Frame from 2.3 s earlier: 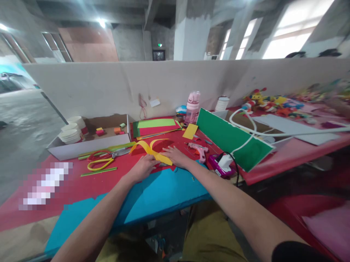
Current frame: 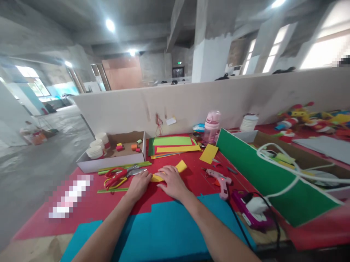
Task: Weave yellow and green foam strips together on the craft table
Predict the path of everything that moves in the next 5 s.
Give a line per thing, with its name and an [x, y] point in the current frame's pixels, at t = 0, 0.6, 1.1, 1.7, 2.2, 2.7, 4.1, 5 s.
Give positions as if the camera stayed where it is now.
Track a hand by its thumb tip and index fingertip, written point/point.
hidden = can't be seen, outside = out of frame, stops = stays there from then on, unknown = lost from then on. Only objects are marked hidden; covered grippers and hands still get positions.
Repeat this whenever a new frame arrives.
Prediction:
wide yellow foam strip: [168, 172] [171, 182] stops
bunch of thin green and yellow strips: [125, 168] [125, 168] [129, 165] [174, 164] [167, 176] [166, 174] [167, 176] [167, 181]
left hand: [150, 181]/[151, 181] [143, 169]/[144, 169] [147, 163]/[148, 164] [169, 163]/[171, 159] [167, 177]/[164, 180] [163, 174]/[161, 178] [167, 179]/[163, 181] [168, 180]/[165, 182]
right hand: [158, 186]/[156, 174] [153, 192]/[153, 183] [159, 178]/[157, 177] [175, 161]/[169, 161] [168, 166]/[166, 166] [169, 165]/[168, 169] [169, 165]/[171, 175] [178, 160]/[172, 165]

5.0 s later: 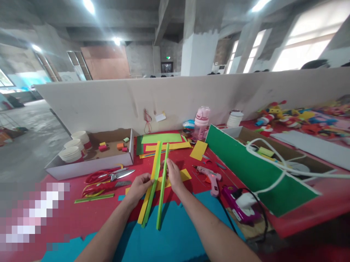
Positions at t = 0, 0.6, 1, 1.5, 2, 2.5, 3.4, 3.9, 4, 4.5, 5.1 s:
bunch of thin green and yellow strips: [157, 183] [155, 184] [155, 183] [155, 184] [157, 184] [155, 191] [151, 195] [152, 195] [153, 195] [150, 195] [144, 191]
left hand: [157, 181]/[154, 183] [155, 178]/[152, 180] [154, 177]/[150, 177] [155, 181]/[148, 183] [152, 182]/[152, 182] [153, 182]/[154, 183] [154, 174]/[154, 184] [153, 175]/[156, 184] [153, 175]/[155, 183] [157, 178]/[156, 180] [155, 177]/[155, 182]
right hand: [168, 159]/[161, 165] [163, 165]/[165, 165] [164, 162]/[163, 163] [157, 167]/[157, 167] unknown

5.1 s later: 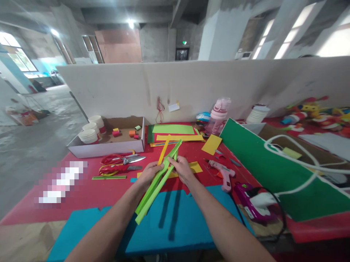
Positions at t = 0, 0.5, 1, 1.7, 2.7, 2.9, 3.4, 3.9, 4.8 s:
bunch of thin green and yellow strips: [161, 175] [165, 175] [146, 167] [122, 157] stops
short blue foam scrap: [135, 180] [135, 180] [135, 180] [150, 183] [167, 150] [164, 158] [186, 253] hidden hidden
left hand: [167, 165]/[166, 169] [173, 172]/[172, 168] unknown
right hand: [167, 157]/[170, 162] [170, 155]/[170, 159] [173, 152]/[170, 157] [168, 161]/[168, 164] [170, 163]/[167, 165] [170, 160]/[169, 163] [171, 159]/[169, 162] [170, 160]/[169, 162] [163, 181]/[163, 171]

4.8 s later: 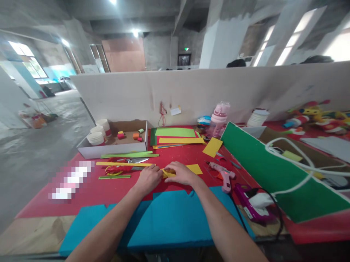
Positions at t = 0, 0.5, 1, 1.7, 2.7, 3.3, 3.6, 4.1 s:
left hand: [161, 178]/[161, 176] [156, 177]/[155, 179] [154, 177]/[154, 181] [154, 174]/[153, 177] [151, 176]/[154, 178] [155, 173]/[157, 173] [166, 181]/[169, 182] [166, 184]/[167, 185]
right hand: [165, 181]/[165, 171] [166, 178]/[166, 176] [169, 177]/[170, 178] [169, 174]/[173, 176] [170, 174]/[173, 175] [170, 174]/[173, 174] [171, 174]/[174, 174] [186, 176]/[185, 178]

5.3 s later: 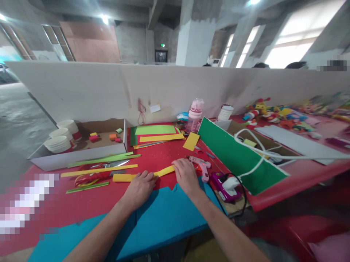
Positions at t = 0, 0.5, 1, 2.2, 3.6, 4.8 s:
wide yellow foam strip: [154, 175] [153, 174] [153, 174] [153, 175] [139, 180] [143, 180]
left hand: [154, 183]/[157, 179] [153, 184]/[159, 176] [154, 183]/[160, 176] [153, 184]/[159, 177] [118, 189]/[119, 192] [115, 183]/[113, 188]
right hand: [176, 165]/[174, 162] [174, 167]/[174, 168] [175, 168]/[175, 166] [171, 183]/[174, 169] [137, 180]/[137, 182] [133, 182]/[129, 173]

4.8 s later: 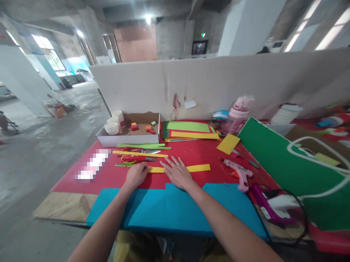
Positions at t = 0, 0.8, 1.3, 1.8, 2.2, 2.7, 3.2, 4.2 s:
wide yellow foam strip: [172, 170] [171, 169] [171, 170] [172, 169] [179, 168] [185, 172] [191, 173] [175, 148]
left hand: [149, 166]/[147, 170] [150, 170]/[147, 175] [149, 171]/[147, 175] [148, 167]/[144, 174] [154, 163]/[153, 167] [162, 164]/[163, 161] [178, 186]/[171, 168] [164, 147]/[169, 144]
right hand: [164, 169]/[160, 160] [164, 170]/[159, 161] [164, 172]/[159, 164] [162, 173]/[156, 167] [175, 163]/[172, 157] [178, 168]/[176, 159] [180, 168]/[177, 158] [182, 157]/[180, 158]

